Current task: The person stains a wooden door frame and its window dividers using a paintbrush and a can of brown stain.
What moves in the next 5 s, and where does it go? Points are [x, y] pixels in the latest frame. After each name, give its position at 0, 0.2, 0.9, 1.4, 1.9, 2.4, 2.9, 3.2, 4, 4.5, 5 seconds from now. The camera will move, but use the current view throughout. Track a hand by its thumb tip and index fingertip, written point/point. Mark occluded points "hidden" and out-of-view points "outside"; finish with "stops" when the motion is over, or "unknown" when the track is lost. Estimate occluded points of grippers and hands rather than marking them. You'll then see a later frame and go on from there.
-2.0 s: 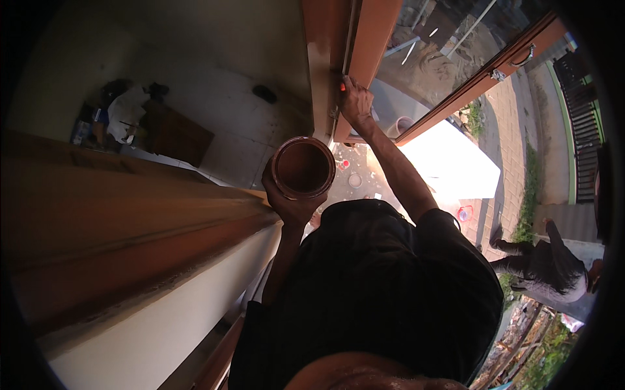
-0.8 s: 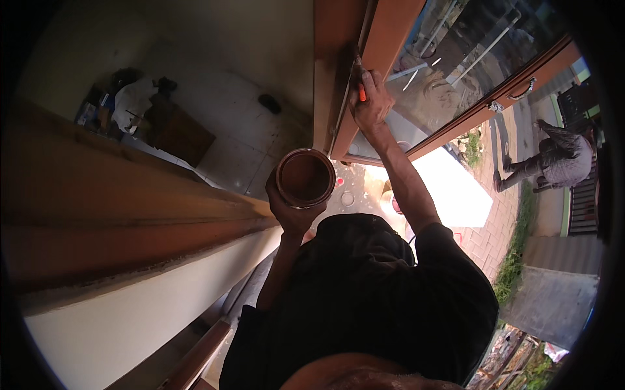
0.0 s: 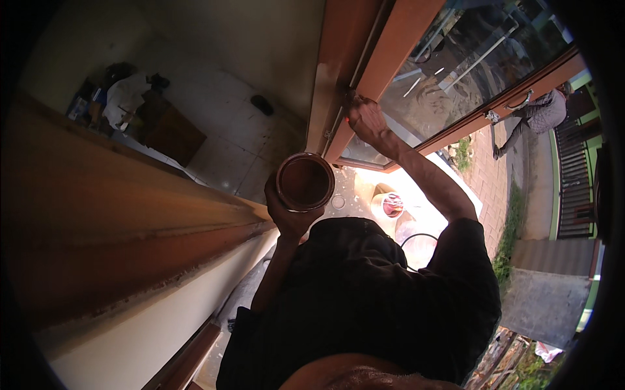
can of brown stain: [305, 182] [301, 184] [295, 184] [309, 176] [320, 173] [312, 167] [312, 167] [310, 164] [306, 163] [298, 170] [301, 177]
paintbrush with orange-tipped handle: [349, 103] [354, 86] [363, 78] [354, 144] [359, 150] [352, 149] [368, 128] [350, 165] [366, 147] [352, 102] [358, 73]
left hand: [323, 202]/[279, 172] [322, 203]/[277, 174] [317, 202]/[271, 175] [328, 192]/[281, 162] [339, 186]/[290, 163] [332, 179]/[290, 155] [331, 182]/[288, 155] [329, 182]/[288, 152] [323, 180]/[284, 152] [318, 185]/[274, 161] [322, 194]/[277, 168]
right hand: [351, 110]/[345, 101] [355, 96]/[348, 80] [360, 84]/[360, 68] [344, 145]/[346, 143] [347, 154]/[351, 152] [344, 157]/[348, 155] [362, 129]/[367, 132] [346, 171]/[348, 165] [359, 147]/[359, 144] [348, 104]/[349, 95] [349, 82]/[352, 64]

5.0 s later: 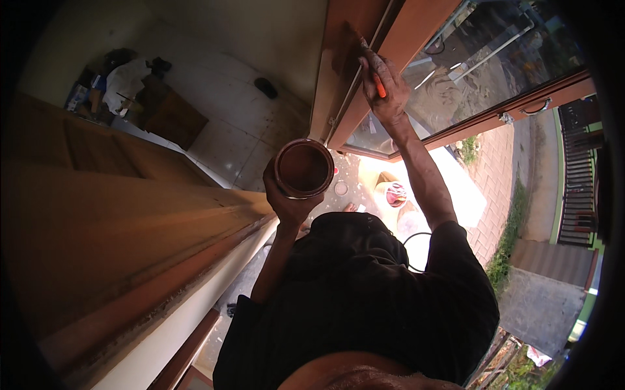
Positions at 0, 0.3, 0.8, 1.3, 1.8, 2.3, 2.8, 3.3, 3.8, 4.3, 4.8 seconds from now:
can of brown stain: [304, 169] [304, 170] [300, 175] [296, 179] [290, 178] [290, 177] [287, 179] [283, 182] [280, 183] [285, 182] [286, 185]
paintbrush with orange-tipped handle: [370, 61] [341, 100] [353, 79] [360, 69] [343, 105] [350, 96] [350, 95] [353, 80] [345, 96] [343, 106] [357, 95]
left hand: [325, 187]/[279, 158] [323, 189]/[280, 159] [321, 192]/[276, 165] [319, 198]/[270, 170] [315, 197]/[266, 168] [313, 199]/[265, 167] [311, 200]/[261, 168] [307, 199]/[257, 172] [305, 200]/[257, 173] [309, 200]/[262, 171] [310, 201]/[259, 175]
right hand: [359, 71]/[364, 52] [343, 109]/[339, 94] [351, 88]/[352, 76] [351, 77]/[355, 59] [341, 104]/[344, 98] [347, 96]/[351, 89] [345, 93]/[348, 89] [348, 80]/[354, 75] [342, 93]/[344, 89] [340, 105]/[342, 104] [352, 92]/[356, 86]

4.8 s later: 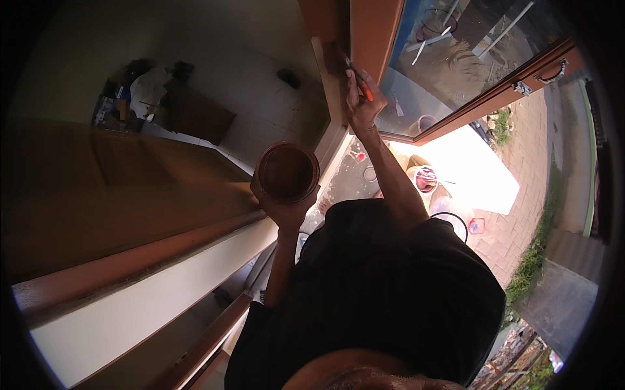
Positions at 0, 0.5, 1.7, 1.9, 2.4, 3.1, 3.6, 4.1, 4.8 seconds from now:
can of brown stain: [288, 173] [301, 170] [325, 155] [325, 154] [320, 146] [320, 141] [317, 154] [318, 166] [319, 174]
paintbrush with orange-tipped handle: [355, 76] [356, 93] [342, 135] [344, 130] [349, 148] [356, 136] [345, 63] [337, 58] [337, 59]
left hand: [315, 188]/[260, 165] [328, 188]/[273, 163] [346, 172]/[295, 145] [344, 173]/[295, 145] [341, 164]/[293, 139] [344, 159]/[293, 135] [340, 170]/[292, 149] [340, 182]/[294, 157] [342, 191]/[297, 163]
right hand: [350, 73]/[353, 67] [352, 88]/[353, 87] [334, 143]/[339, 139] [333, 138]/[338, 135] [343, 154]/[342, 147] [345, 140]/[347, 133] [335, 64]/[339, 56] [341, 72]/[331, 57] [343, 75]/[334, 63]

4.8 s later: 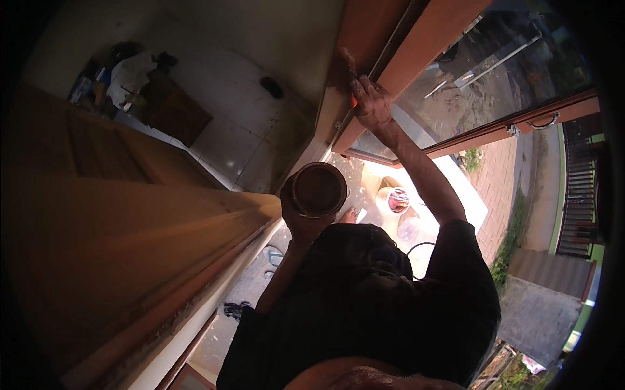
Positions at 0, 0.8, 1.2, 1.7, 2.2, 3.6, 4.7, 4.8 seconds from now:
can of brown stain: [318, 190] [319, 193] [318, 193] hidden hidden [312, 177] [269, 180] [268, 175]
paintbrush with orange-tipped handle: [352, 78] [344, 67] [332, 78] [335, 93] [394, 3] [400, 131] [356, 167] [358, 165]
right hand: [353, 94]/[348, 81] [347, 86]/[341, 71] [334, 93]/[330, 81] [340, 99]/[335, 86] [381, 5]/outside [397, 130]/[395, 124] [359, 168]/[357, 167] [359, 167]/[357, 166]

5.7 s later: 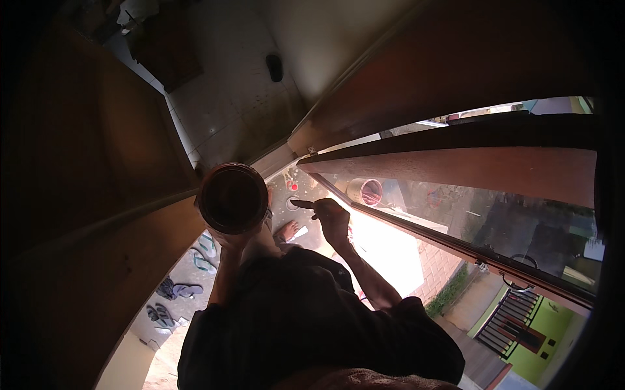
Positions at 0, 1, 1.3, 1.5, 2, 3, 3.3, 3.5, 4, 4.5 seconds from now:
can of brown stain: [233, 200] [258, 230] [261, 238] [263, 232] [253, 240] [268, 203] [268, 202] [266, 194] [248, 190] [251, 186]
paintbrush with orange-tipped handle: [312, 206] [326, 215] [333, 240] [343, 252] [288, 265] [337, 218] [357, 207] [347, 235] [331, 192] [327, 223]
left hand: [259, 214]/[209, 187] [284, 241]/[236, 206] [291, 255]/[251, 212] [282, 256]/[243, 210] [271, 268]/[226, 216] [291, 218]/[244, 184] [291, 216]/[239, 184] [290, 210]/[240, 177] [277, 210]/[227, 180] [280, 204]/[228, 170]
right hand: [317, 206]/[315, 204] [339, 207]/[334, 193] [346, 232]/[347, 225] [360, 246]/[360, 244] [274, 269]/[283, 262] [335, 215]/[336, 212] [350, 214]/[356, 203] [338, 240]/[342, 227] [337, 189]/[338, 189] [326, 225]/[326, 215]

